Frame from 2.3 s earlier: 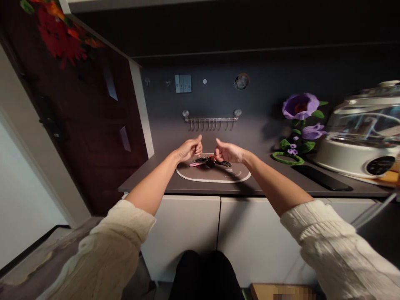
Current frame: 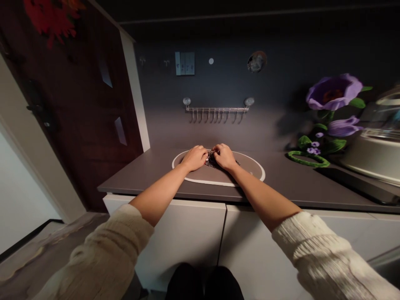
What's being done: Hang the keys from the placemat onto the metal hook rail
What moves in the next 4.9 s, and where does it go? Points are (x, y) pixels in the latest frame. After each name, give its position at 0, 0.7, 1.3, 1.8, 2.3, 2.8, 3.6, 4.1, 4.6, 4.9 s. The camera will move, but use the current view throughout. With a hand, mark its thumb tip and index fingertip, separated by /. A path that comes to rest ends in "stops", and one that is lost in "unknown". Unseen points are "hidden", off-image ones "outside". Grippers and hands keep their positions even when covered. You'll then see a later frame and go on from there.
keys with pink loop strap: hidden (199, 157) (204, 156) (204, 153) (196, 132) (194, 126) (193, 130) stops
left hand: (207, 153)/(207, 157) (201, 143)/(203, 145) (202, 142)/(202, 145) (199, 140)/(200, 143) (186, 140)/(187, 147) (187, 144)/(187, 150) (186, 144)/(187, 150) (187, 145)/(187, 151) (190, 145)/(192, 147) (196, 150)/(198, 150)
right hand: (216, 152)/(212, 151) (208, 150)/(205, 148) (207, 146)/(206, 148) (205, 141)/(205, 144) (199, 124)/(200, 127) (197, 117)/(197, 118) (195, 122)/(194, 122) (195, 124)/(194, 126) unknown

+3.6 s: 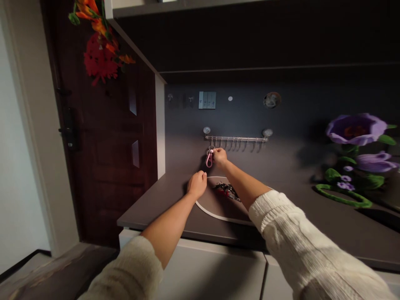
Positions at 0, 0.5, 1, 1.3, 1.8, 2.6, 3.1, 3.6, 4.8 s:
black-headed key: hidden hidden hidden hidden hidden hidden (224, 186) (225, 183) (228, 176)
left hand: (205, 173)/(206, 178) (206, 174)/(206, 180) (210, 175)/(211, 177) (216, 180)/(218, 180) (216, 183)/(217, 183) (217, 181)/(217, 184) (220, 178)/(221, 181) (221, 177)/(223, 181) (216, 174)/(216, 180)

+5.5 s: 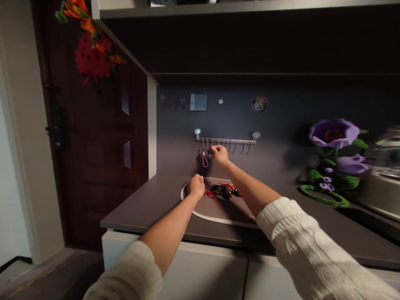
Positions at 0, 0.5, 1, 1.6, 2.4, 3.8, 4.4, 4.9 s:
silver key on a ring: hidden hidden hidden hidden hidden (212, 181) (215, 180) (216, 164)
left hand: (202, 176)/(203, 181) (201, 176)/(203, 181) (200, 176)/(202, 181) (202, 178)/(203, 180) (210, 183)/(209, 184) (210, 174)/(211, 175) (213, 175)/(213, 176) (207, 178)/(208, 182)
right hand: (212, 147)/(210, 148) (210, 145)/(208, 148) (210, 149)/(208, 150) (217, 160)/(216, 162) (220, 181)/(218, 181) (215, 177)/(213, 178) (217, 175)/(217, 177) (218, 160)/(217, 162)

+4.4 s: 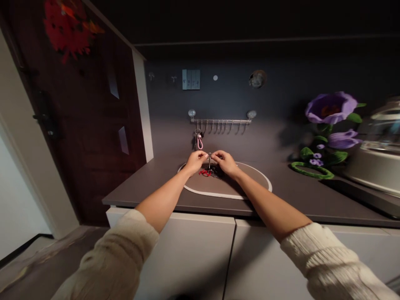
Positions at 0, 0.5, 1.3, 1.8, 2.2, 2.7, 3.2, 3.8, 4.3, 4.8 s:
silver key on a ring: (209, 160) (210, 145) (206, 134) (207, 136) stops
left hand: (208, 155)/(208, 157) (203, 159)/(204, 163) (204, 160)/(205, 165) (204, 160)/(205, 164) (204, 160)/(205, 164) (205, 163)/(208, 162) (207, 164)/(211, 164) (206, 163)/(207, 164) (205, 157)/(207, 159) (206, 154)/(208, 156)
right hand: (212, 156)/(212, 157) (213, 141)/(213, 143) (208, 127)/(206, 130) (208, 131)/(206, 134) (213, 136)/(210, 139) (216, 157)/(215, 158) (215, 163)/(212, 162) (214, 162)/(212, 162) (212, 162)/(209, 161) (210, 157)/(209, 158)

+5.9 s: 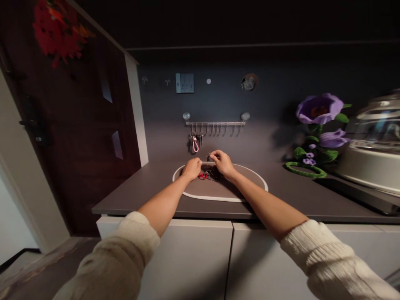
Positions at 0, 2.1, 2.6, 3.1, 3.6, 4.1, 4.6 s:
small key set with black head: (209, 158) (206, 138) stops
left hand: (200, 162)/(202, 165) (202, 162)/(204, 165) (204, 165)/(205, 167) (206, 170)/(205, 171) (208, 172)/(206, 174) (204, 171)/(204, 174) (202, 169)/(202, 171)
right hand: (211, 155)/(210, 157) (214, 139)/(211, 141) (216, 152)/(214, 155) (213, 165)/(211, 166) stops

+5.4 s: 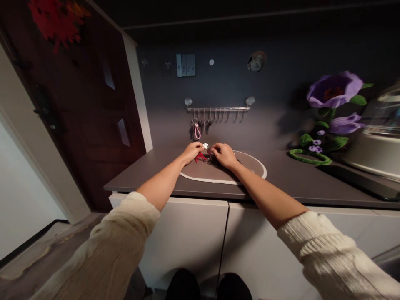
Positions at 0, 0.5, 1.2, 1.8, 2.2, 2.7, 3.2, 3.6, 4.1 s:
keys with round tag and brown strap: (207, 150) (208, 150) (212, 148) (213, 137) (218, 130) stops
right hand: (212, 150)/(211, 151) (211, 148)/(210, 148) (216, 140)/(215, 143) (214, 126)/(215, 129) (220, 119)/(221, 122) (218, 116)/(217, 119) (220, 120)/(218, 122) (219, 123)/(218, 125) (220, 133)/(219, 130)

